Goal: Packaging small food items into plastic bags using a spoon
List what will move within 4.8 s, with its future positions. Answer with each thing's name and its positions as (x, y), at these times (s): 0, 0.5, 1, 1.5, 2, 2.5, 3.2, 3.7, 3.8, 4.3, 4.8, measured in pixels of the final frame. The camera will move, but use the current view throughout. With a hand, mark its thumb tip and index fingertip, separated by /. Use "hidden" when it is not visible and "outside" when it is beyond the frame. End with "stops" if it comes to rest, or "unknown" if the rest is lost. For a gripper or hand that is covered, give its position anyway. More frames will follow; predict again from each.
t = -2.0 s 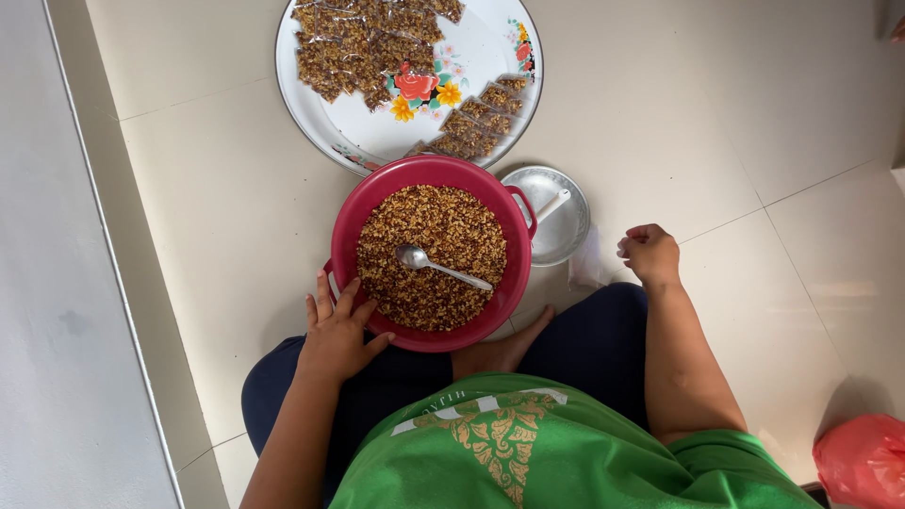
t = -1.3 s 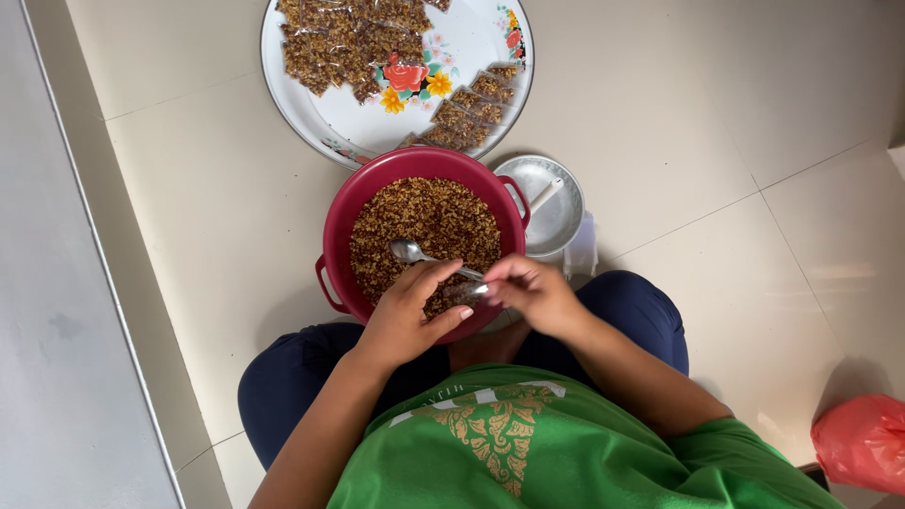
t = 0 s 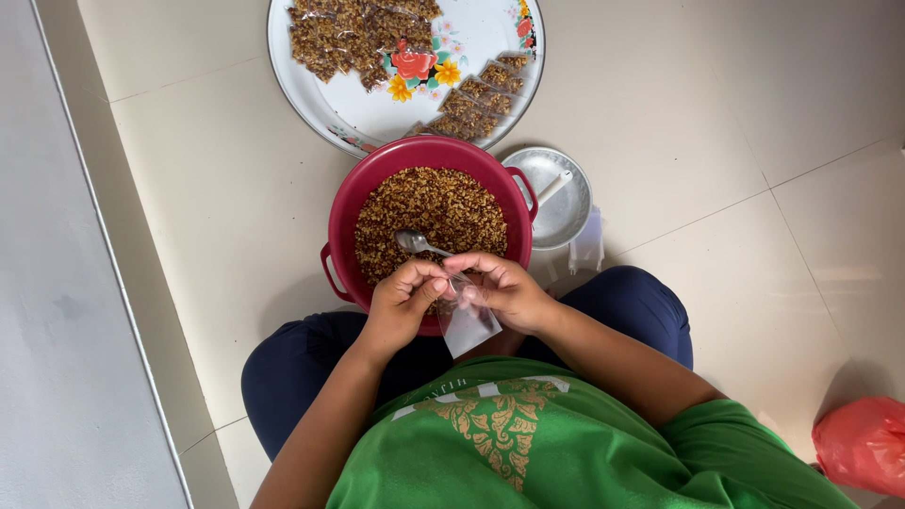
small clear plastic bag: (467, 318) (458, 319) (451, 323) (444, 298) (436, 299) (431, 295) (431, 292) (418, 287) stops
metal spoon: (434, 250) (434, 250) (434, 250) (434, 250) (434, 250) (434, 250) (439, 251) (456, 247) (457, 234) (475, 236) (465, 258)
left hand: (444, 281)/(446, 277) (449, 279)/(456, 283) (448, 275)/(454, 283) (473, 323)/(469, 266) (463, 308)/(458, 263) (462, 303)/(446, 263) (456, 308)/(440, 274) (443, 303)/(427, 268) stops
right hand: (463, 294)/(449, 267) (468, 291)/(477, 286) (464, 319)/(470, 308) (457, 305)/(459, 301) (457, 310)/(443, 293) (456, 307)/(441, 295) (474, 269)/(483, 263) (474, 256)/(474, 252) (475, 241)/(480, 238) (494, 219)/(489, 221) (473, 239)/(471, 243)

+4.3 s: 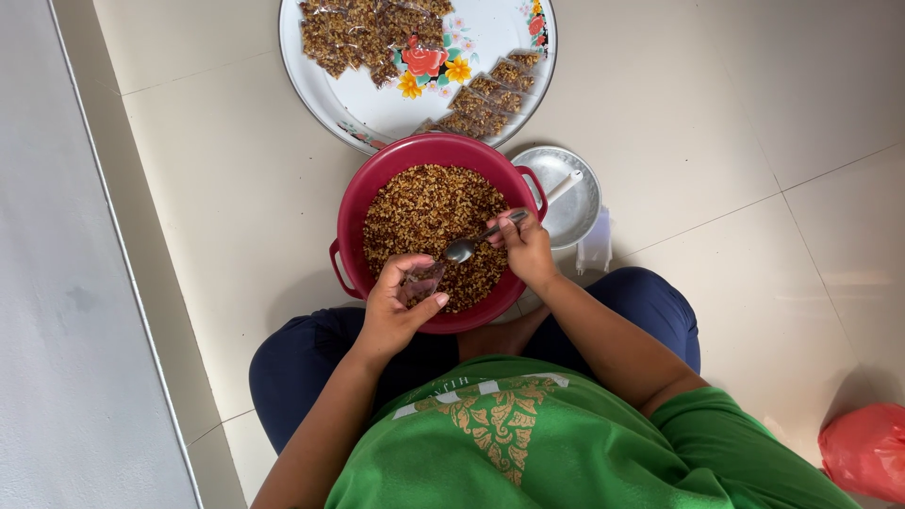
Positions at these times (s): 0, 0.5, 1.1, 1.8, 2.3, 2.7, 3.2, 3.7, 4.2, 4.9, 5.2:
small clear plastic bag: (420, 284) (423, 285) (428, 280) (436, 283) (439, 284) (440, 283) (441, 283) (442, 282) (445, 284) (423, 266) (425, 270)
metal spoon: (485, 235) (474, 257) (519, 221) (527, 235) (527, 237) (526, 237) (525, 239) (522, 244) (488, 271) (507, 231) (492, 253)
left hand: (445, 295)/(430, 263) (448, 297)/(431, 263) (452, 294)/(436, 260) (463, 300)/(444, 260) (463, 301)/(446, 259) (464, 303)/(447, 258) (466, 301)/(449, 258) (465, 302)/(449, 258) (454, 298)/(453, 275) (427, 292)/(423, 262) (426, 288)/(420, 262)
right hand: (504, 217)/(500, 220) (483, 238)/(480, 241) (558, 197)/(555, 195) (571, 209)/(567, 203) (565, 214)/(562, 206) (563, 218)/(558, 208) (557, 224)/(554, 213) (548, 234)/(544, 221) (509, 273)/(495, 271) (536, 221)/(527, 224) (515, 236)/(509, 240)

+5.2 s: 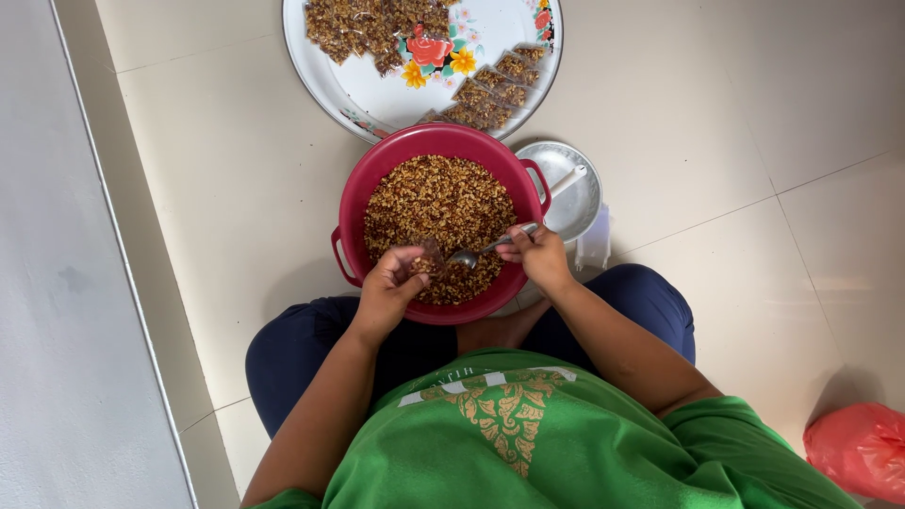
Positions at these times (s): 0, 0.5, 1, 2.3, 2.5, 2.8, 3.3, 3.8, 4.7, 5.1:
small clear plastic bag: (426, 260) (436, 262) (443, 269) (446, 272) (446, 272) (445, 273) (446, 270) (440, 268) (422, 257) (429, 254)
metal spoon: (492, 245) (502, 234) (536, 201) (513, 211) (513, 211) (509, 213) (494, 224) (493, 244) (467, 245) (492, 230)
left hand: (425, 278)/(421, 252) (437, 286)/(433, 258) (445, 293)/(446, 268) (448, 293)/(448, 267) (449, 293)/(448, 266) (450, 293)/(450, 266) (451, 293)/(451, 266) (450, 289)/(447, 266) (424, 268)/(424, 247) (428, 271)/(427, 249)
right hand: (515, 229)/(509, 232) (528, 215)/(522, 221) (577, 172)/(572, 172) (543, 182)/(540, 176) (543, 182)/(539, 177) (534, 186)/(532, 181) (517, 209)/(510, 206) (519, 247)/(510, 243) (484, 229)/(480, 234) (522, 210)/(515, 213)

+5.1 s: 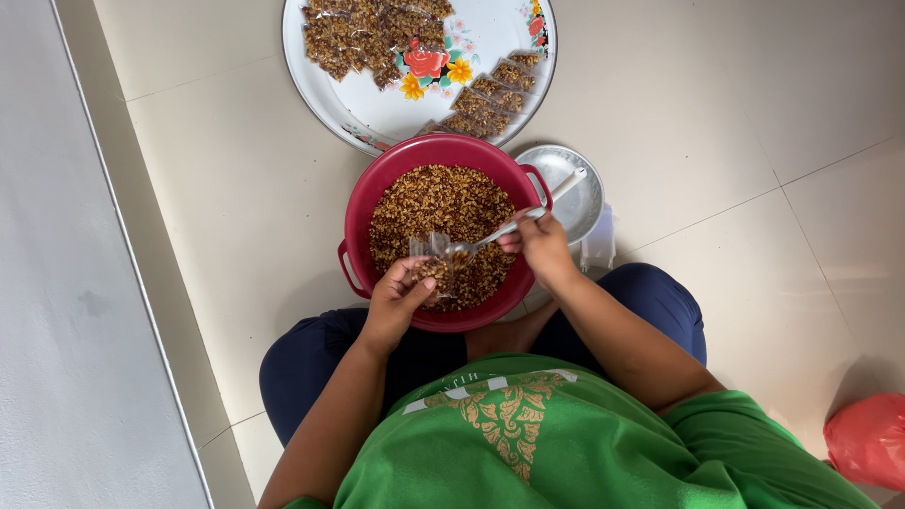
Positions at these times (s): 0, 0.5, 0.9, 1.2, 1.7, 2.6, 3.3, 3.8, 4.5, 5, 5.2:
small clear plastic bag: (431, 263) (443, 271) (444, 273) (444, 276) (447, 276) stops
metal spoon: (493, 236) (535, 206) (519, 216) (518, 218) (517, 219) (514, 222) (498, 250) (502, 268) (526, 219) (512, 257) (516, 255)
left hand: (432, 280)/(429, 258) (444, 286)/(444, 266) (444, 288)/(446, 269) (446, 289)/(447, 269) (450, 292)/(450, 271) (451, 295)/(449, 276) (459, 298)/(455, 274) (463, 296)/(456, 276) (457, 290)/(455, 265) stops
right hand: (522, 216)/(515, 218) (575, 178)/(569, 183) (559, 182)/(553, 189) (555, 185)/(550, 191) (548, 192)/(544, 195) (544, 199)/(540, 199) (518, 242)/(509, 239) (512, 266)/(499, 262) (550, 209)/(553, 200) (507, 261)/(504, 254) (527, 295)/(533, 287)

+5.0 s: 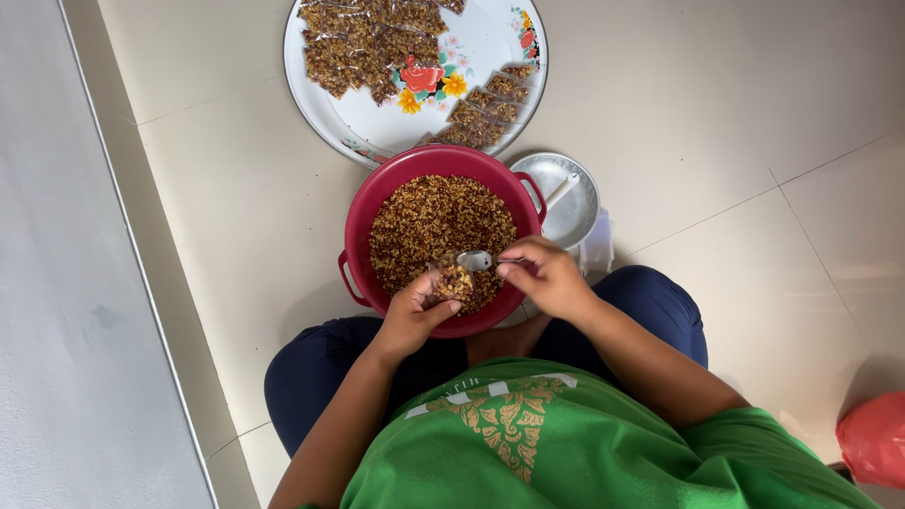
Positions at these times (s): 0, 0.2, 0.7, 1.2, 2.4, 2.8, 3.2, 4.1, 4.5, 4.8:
small clear plastic bag: (451, 279) (448, 277) (443, 273) (463, 283) (465, 287) (467, 285) (470, 279) (484, 276) (483, 277) (482, 290)
left hand: (461, 304)/(460, 274) (455, 300)/(454, 274) (443, 293)/(446, 266) (460, 297)/(461, 280) (459, 278)/(461, 262) (451, 265)/(453, 268) (450, 264)/(454, 266) (480, 304)/(478, 287) (481, 303)/(479, 284) (469, 284)/(469, 273)
right hand: (501, 265)/(499, 259) (524, 299)/(530, 292) (574, 326)/(562, 299) (470, 311)/(472, 271) (468, 273)/(471, 280) (456, 296)/(460, 272) (459, 302)/(465, 278) (474, 263)/(481, 268) (476, 276)/(477, 271) (470, 286)/(470, 279)

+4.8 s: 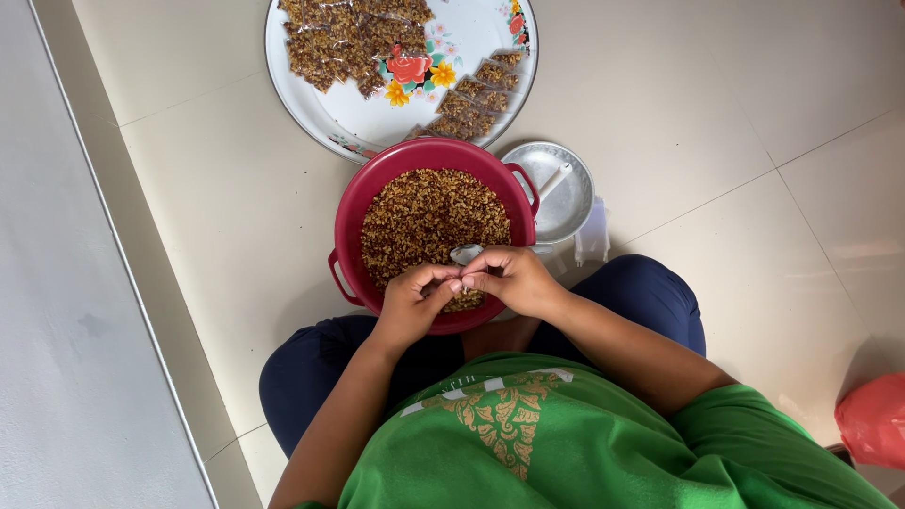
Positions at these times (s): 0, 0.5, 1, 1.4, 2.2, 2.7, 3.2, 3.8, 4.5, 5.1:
small clear plastic bag: (464, 294) (466, 295) (480, 276) (523, 118) (480, 137) (488, 33) stops
small clear plastic bag: hidden hidden hidden hidden hidden hidden (607, 258) (601, 239) (568, 216) (479, 249)
left hand: (460, 282)/(460, 270) (457, 276)/(457, 271) (474, 299)/(471, 286) (463, 349)/(466, 335) (510, 374)/(516, 355) (480, 337)/(483, 323) (464, 301)/(466, 291) (466, 291)/(470, 280) (466, 273)/(472, 261) (462, 261)/(464, 262)
right hand: (461, 283)/(461, 276) (463, 283)/(463, 272) (471, 283)/(468, 279) (508, 173)/(502, 176) (489, 179)/(467, 162) (564, 161)/(558, 150) (611, 259)/(621, 251) (605, 250)/(609, 240) (581, 229)/(580, 233) (484, 281)/(497, 268)

